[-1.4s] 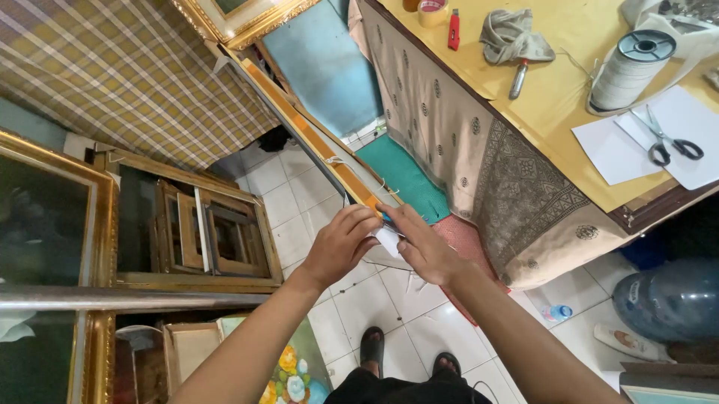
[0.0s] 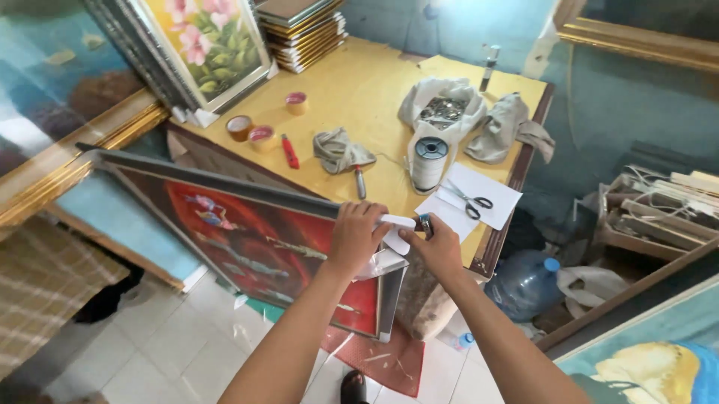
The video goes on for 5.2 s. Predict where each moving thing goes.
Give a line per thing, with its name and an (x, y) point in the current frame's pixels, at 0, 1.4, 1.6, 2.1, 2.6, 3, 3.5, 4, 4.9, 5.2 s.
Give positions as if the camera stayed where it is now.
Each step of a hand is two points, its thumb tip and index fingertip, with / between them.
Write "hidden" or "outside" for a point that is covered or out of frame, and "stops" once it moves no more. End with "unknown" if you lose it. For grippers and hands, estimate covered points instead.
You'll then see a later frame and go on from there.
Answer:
small metal stapler with blue tip: (426, 226) (502, 151) (520, 142) (494, 141) (498, 165) (494, 125) (477, 102) (462, 106) (465, 98) (463, 98)
red painting in dark frame: (256, 249) (280, 210) stops
folded white paper piece: (395, 232) (408, 222) stops
left hand: (390, 227)/(386, 213) (508, 161)/(504, 163) (526, 154)/(524, 155) (509, 138)/(501, 135) (509, 156)/(509, 155) (504, 121)/(499, 123) (484, 104)/(480, 102) (464, 107)/(458, 103) (466, 100)/(461, 95) (465, 99)/(460, 95)
right hand: (401, 233)/(413, 225) (515, 154)/(509, 141) (531, 147)/(525, 141) (515, 134)/(512, 138) (499, 144)/(494, 150) (496, 123)/(499, 124) (488, 109)/(482, 101) (460, 102)/(455, 103) (468, 96)/(461, 94) (468, 89)/(463, 90)

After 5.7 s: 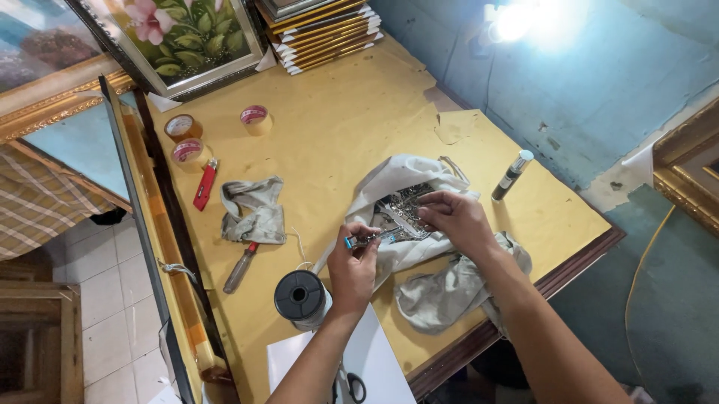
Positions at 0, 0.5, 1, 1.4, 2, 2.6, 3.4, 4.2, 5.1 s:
small metal stapler with blue tip: (370, 239) (368, 243) (369, 245) (367, 245) (350, 244) (321, 297) outside outside outside
left hand: (377, 240)/(369, 231) (382, 244)/(373, 237) (382, 248)/(369, 240) (376, 247)/(363, 241) (366, 245)/(358, 240) (321, 315)/(322, 302) outside outside outside
right hand: (420, 214)/(421, 199) (390, 245)/(393, 239) (386, 245)/(379, 210) (383, 252)/(379, 214) (418, 239)/(404, 215) (344, 309)/(341, 283) outside outside outside

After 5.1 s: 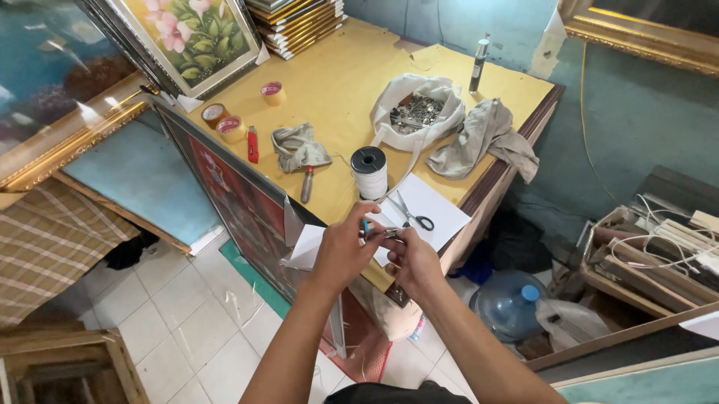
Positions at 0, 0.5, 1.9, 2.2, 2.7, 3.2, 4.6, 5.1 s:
small metal stapler with blue tip: (379, 231) (352, 234) (343, 242) (342, 244) (339, 253) (332, 256) (200, 320) (194, 327)
red painting in dark frame: (247, 219) (247, 219) (252, 221) (251, 222) (248, 225) (233, 219) (176, 246) (176, 245)
folded white paper piece: (306, 248) (306, 248) (316, 236) (317, 225) (324, 244) (292, 286) (205, 344) (207, 346)
left hand: (380, 238)/(377, 212) (361, 238)/(352, 228) (295, 240)/(290, 234) (298, 255)/(307, 235) (310, 249)/(313, 228) (280, 283)/(282, 263) (200, 352)/(200, 342) (196, 352)/(198, 342)
right hand: (398, 233)/(386, 234) (369, 241)/(355, 246) (320, 247)/(335, 238) (319, 243)/(335, 249) (316, 249)/(331, 253) (324, 259)/(329, 248) (214, 331)/(193, 305) (223, 342)/(184, 315)

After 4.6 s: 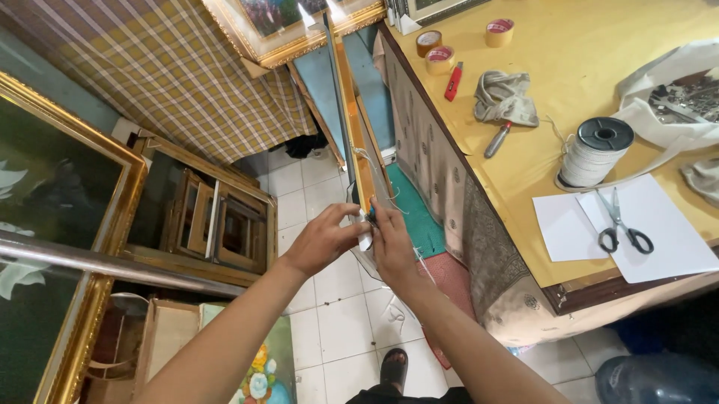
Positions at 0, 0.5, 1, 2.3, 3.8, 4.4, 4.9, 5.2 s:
small metal stapler with blue tip: (372, 214) (367, 217) (358, 214) (363, 217) (362, 233) stops
red painting in dark frame: (354, 151) (350, 151) (342, 153) (339, 155) (334, 161) stops
left hand: (361, 240)/(366, 231) (358, 239)/(364, 231) (351, 240)/(358, 232) (352, 242)/(365, 203) (354, 245)/(352, 224) (356, 244)/(362, 221) (359, 241)/(373, 228) (356, 242)/(373, 225)
right hand: (378, 230)/(373, 199) (381, 242)/(366, 202) (369, 233)/(358, 198) (373, 240)/(360, 207) (369, 242)/(359, 220) (373, 244)/(362, 223) (375, 245)/(366, 232) (370, 242)/(363, 227)

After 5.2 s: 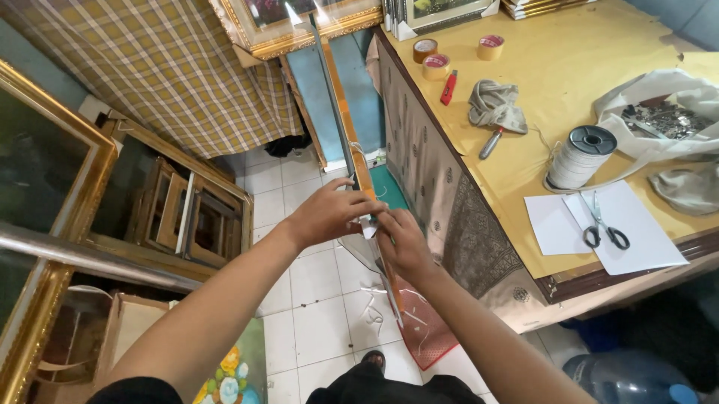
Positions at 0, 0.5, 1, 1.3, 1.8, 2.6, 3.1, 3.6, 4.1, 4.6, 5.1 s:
small metal stapler with blue tip: (376, 218) (376, 218) (366, 236) (368, 238) (365, 234) (357, 219) (365, 221) (415, 218) (480, 201) (551, 242) (573, 250)
red painting in dark frame: (348, 148) (335, 142) (328, 145) (329, 144) (324, 148) (323, 148) (327, 150) (340, 146) (388, 166) (404, 169) (405, 159)
folded white paper piece: (367, 227) (360, 230) (354, 234) (358, 232) (348, 229) (350, 227) (361, 226) (392, 209) (461, 194) (497, 189) (513, 179)
left hand: (364, 228)/(385, 210) (359, 232)/(369, 221) (352, 234)/(362, 225) (355, 234)/(376, 218) (345, 236)/(367, 201) (346, 234)/(366, 202) (355, 229)/(374, 204) (388, 222)/(401, 183) (462, 201)/(472, 175) (499, 196)/(505, 172) (521, 189)/(534, 159)
right hand: (379, 228)/(373, 213) (376, 229)/(375, 198) (359, 255)/(363, 213) (354, 248)/(363, 222) (348, 259)/(362, 213) (344, 241)/(358, 205) (353, 236)/(363, 212) (381, 229)/(408, 194) (467, 195)/(478, 180) (535, 245)/(551, 235) (525, 247)/(555, 225)

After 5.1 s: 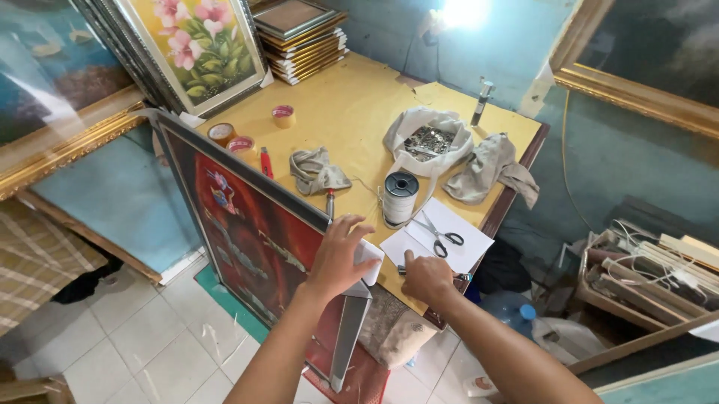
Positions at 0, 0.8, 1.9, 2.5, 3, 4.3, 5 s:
small metal stapler with blue tip: (433, 274) (241, 228) (138, 143) (168, 130) (175, 126) (177, 126) (172, 122)
red painting in dark frame: (253, 241) (276, 248) stops
small white paper sheet: (404, 249) (217, 233) (153, 113) (196, 103) (203, 99) (202, 103) (196, 101)
left hand: (378, 259)/(374, 230) (163, 240)/(168, 231) (72, 141)/(75, 139) (127, 151)/(125, 152) (118, 119)/(122, 113) (98, 67)/(113, 68) (135, 116)/(120, 99)
right hand: (401, 291)/(411, 259) (219, 243)/(239, 231) (133, 119)/(134, 129) (171, 106)/(175, 114) (177, 101)/(182, 109) (178, 105)/(183, 110) (172, 101)/(177, 106)

